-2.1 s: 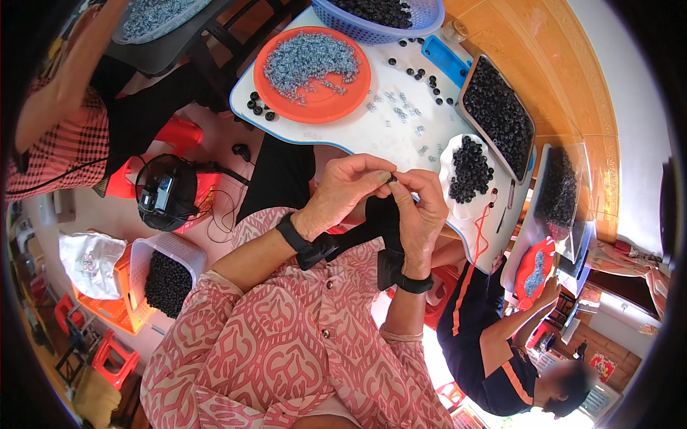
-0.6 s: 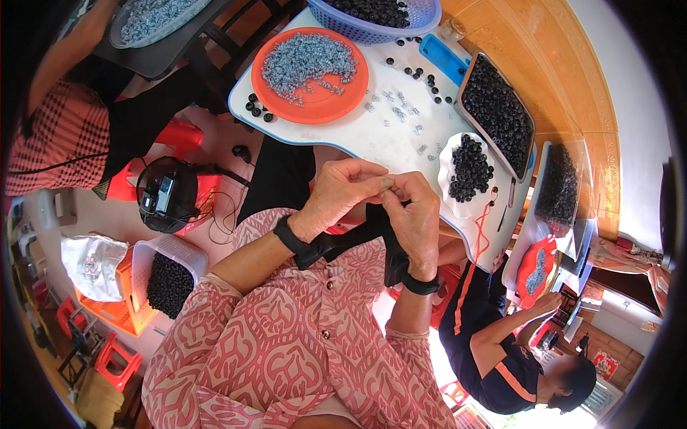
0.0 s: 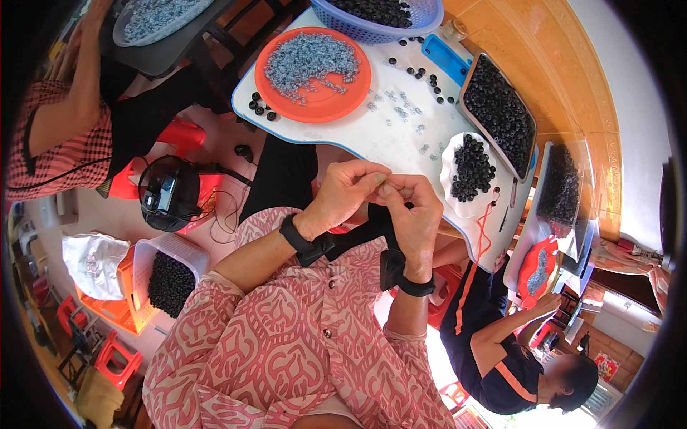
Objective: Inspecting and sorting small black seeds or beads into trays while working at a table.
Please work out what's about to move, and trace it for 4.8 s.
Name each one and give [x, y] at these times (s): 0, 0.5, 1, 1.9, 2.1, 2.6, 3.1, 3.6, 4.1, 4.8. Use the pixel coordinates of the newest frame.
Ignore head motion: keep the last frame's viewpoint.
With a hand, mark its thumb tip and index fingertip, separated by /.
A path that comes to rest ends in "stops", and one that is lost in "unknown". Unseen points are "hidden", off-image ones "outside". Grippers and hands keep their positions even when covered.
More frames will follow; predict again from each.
small black round cap: [384, 183] [384, 171] [379, 160] hidden hidden hidden hidden hidden hidden hidden
left hand: [381, 178]/[388, 174] [373, 161]/[381, 163] [370, 150]/[379, 156] [401, 9]/[400, 18] [412, 82]/[410, 84] [384, 125]/[382, 122] [411, 181]/[410, 181] [438, 190]/[435, 190] [470, 151]/[481, 150] [448, 162]/[461, 162]
right hand: [387, 187]/[393, 181] [392, 179]/[396, 175] [383, 169]/[386, 165] [389, 186]/[392, 187] unknown

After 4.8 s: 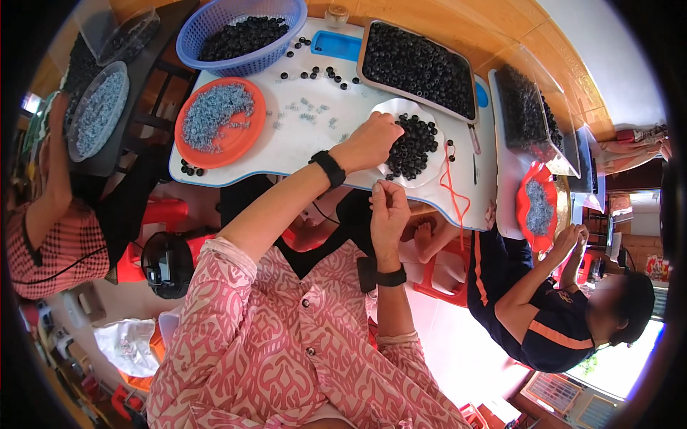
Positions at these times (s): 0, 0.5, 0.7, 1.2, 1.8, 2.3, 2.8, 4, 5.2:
small black round cap: hidden hidden hidden hidden hidden hidden [360, 164] [315, 173] [313, 179]
tiny translucent blue insert: hidden hidden hidden hidden hidden hidden hidden [333, 183] [314, 183]
left hand: [384, 140]/[398, 134] [370, 133]/[377, 131] [375, 146]/[381, 145] [375, 148]/[382, 145] [380, 155]/[380, 145] [378, 151]/[375, 144] [352, 158]/[362, 157] [304, 171]/[320, 161] [303, 176]/[318, 171]
right hand: [378, 186]/[379, 186] [377, 187]/[379, 185] [376, 188]/[379, 187] [386, 188]/[388, 185] [383, 196]/[386, 190] [387, 189]/[391, 184] [379, 191]/[384, 186] [339, 185]/[340, 177] [319, 186]/[323, 179]

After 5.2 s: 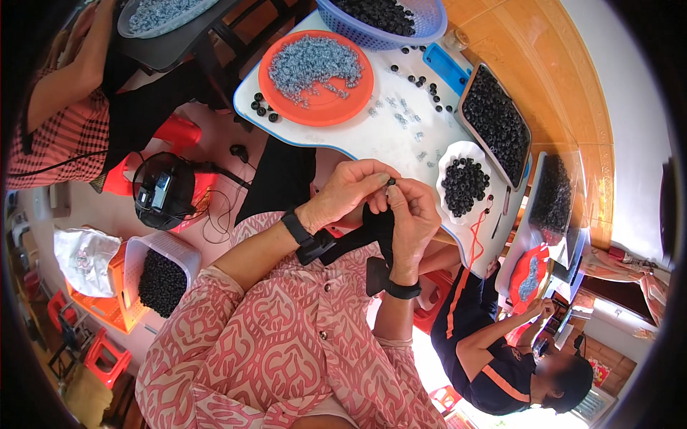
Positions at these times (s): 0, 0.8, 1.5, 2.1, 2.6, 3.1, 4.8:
small black round cap: [391, 181] [378, 170] [378, 169] [387, 181] [393, 191] [385, 184] [392, 181]
left hand: [384, 175]/[398, 176] [373, 166]/[386, 164] [372, 164]/[385, 164] unknown
right hand: [392, 190]/[398, 185] [420, 162]/[418, 150] [414, 159]/[416, 152] [444, 201]/[454, 196] [438, 204]/[449, 195] [440, 207]/[453, 195] [406, 199]/[410, 188]

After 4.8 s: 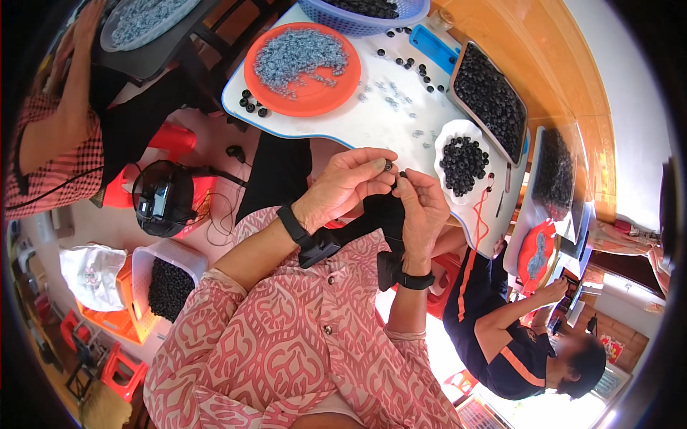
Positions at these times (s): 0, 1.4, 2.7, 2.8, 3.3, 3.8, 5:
small black round cap: [388, 165] [386, 164] [382, 166] [382, 166] [381, 165] [385, 169] [372, 163]
small black round piece: [403, 175] [388, 169] hidden hidden hidden hidden hidden
left hand: [378, 160]/[394, 156] [376, 159]/[387, 152] [374, 162]/[385, 157] [374, 163]/[385, 158] [374, 162]/[385, 157] [377, 166]/[386, 161] [368, 157]/[374, 151]
right hand: [404, 182]/[407, 171] [392, 174]/[396, 170] [387, 174]/[390, 168] [387, 172]/[391, 167] [382, 173]/[388, 167] [381, 171]/[386, 168] [383, 178]/[388, 168]

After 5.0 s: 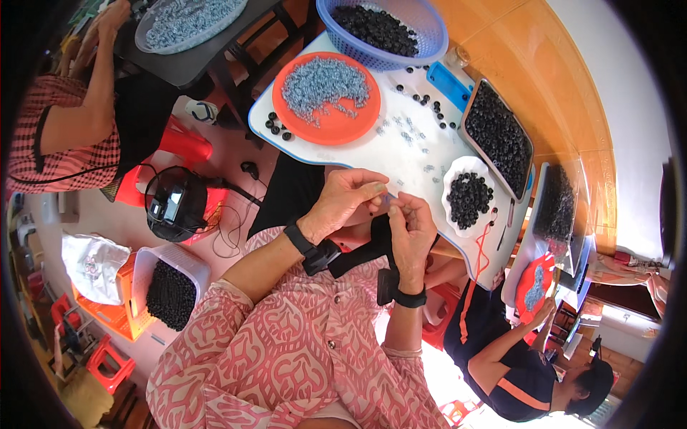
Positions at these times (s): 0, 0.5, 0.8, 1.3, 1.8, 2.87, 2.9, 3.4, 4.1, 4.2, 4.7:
small black round cap: [384, 192] [384, 166] [397, 63] hidden hidden hidden hidden hidden hidden hidden hidden
small black round cap: hidden hidden hidden hidden hidden hidden hidden [428, 193] [406, 188] stops
tiny translucent blue insert: [391, 198] [388, 194] hidden hidden hidden hidden hidden hidden [416, 204] [413, 203] [409, 202]
left hand: [381, 186]/[388, 180] [377, 152]/[393, 162] [395, 47]/[404, 62] [403, 90]/[406, 93] [435, 174]/[433, 173] [466, 188]/[468, 184] [465, 185]/[469, 182] [421, 188]/[436, 184] [399, 185]/[410, 177] [400, 190]/[410, 178] [402, 201]/[410, 188]
right hand: [394, 207]/[398, 198] [392, 207]/[397, 202] [393, 215]/[397, 208] [407, 201]/[411, 196] [402, 192]/[407, 190] [411, 226]/[415, 225] [411, 226]/[415, 225] [419, 219]/[421, 219] [420, 209]/[420, 208] [416, 209]/[418, 207] [414, 208]/[416, 206]

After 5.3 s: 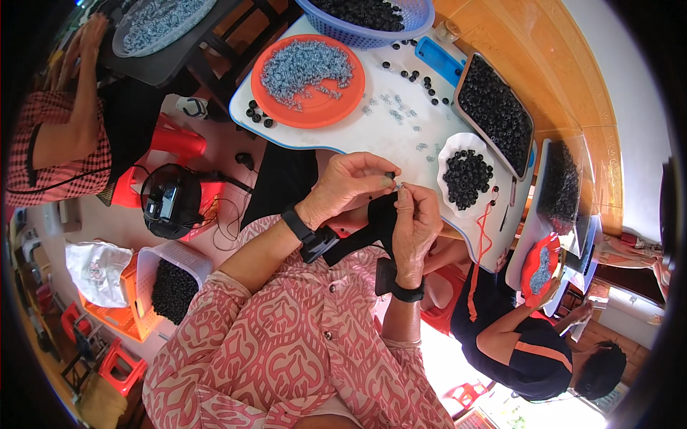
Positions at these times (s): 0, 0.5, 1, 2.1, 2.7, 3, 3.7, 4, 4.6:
small black round cap: [390, 175] [391, 176] [391, 183] [373, 164] [367, 158] [370, 158] [377, 166] [378, 167] [381, 173]
left hand: [386, 181]/[396, 168] [383, 174]/[397, 170] [385, 180]/[396, 179] [367, 156]/[380, 156] [360, 149]/[374, 150] [361, 150]/[376, 150] [369, 159]/[384, 159] [370, 159]/[384, 160] [374, 167]/[387, 164]
right hand: [405, 191]/[406, 189] [400, 188]/[401, 186] [396, 190]/[399, 189] [408, 148]/[412, 145] [401, 126]/[409, 124] [399, 146]/[404, 143] [388, 176]/[392, 168] stops

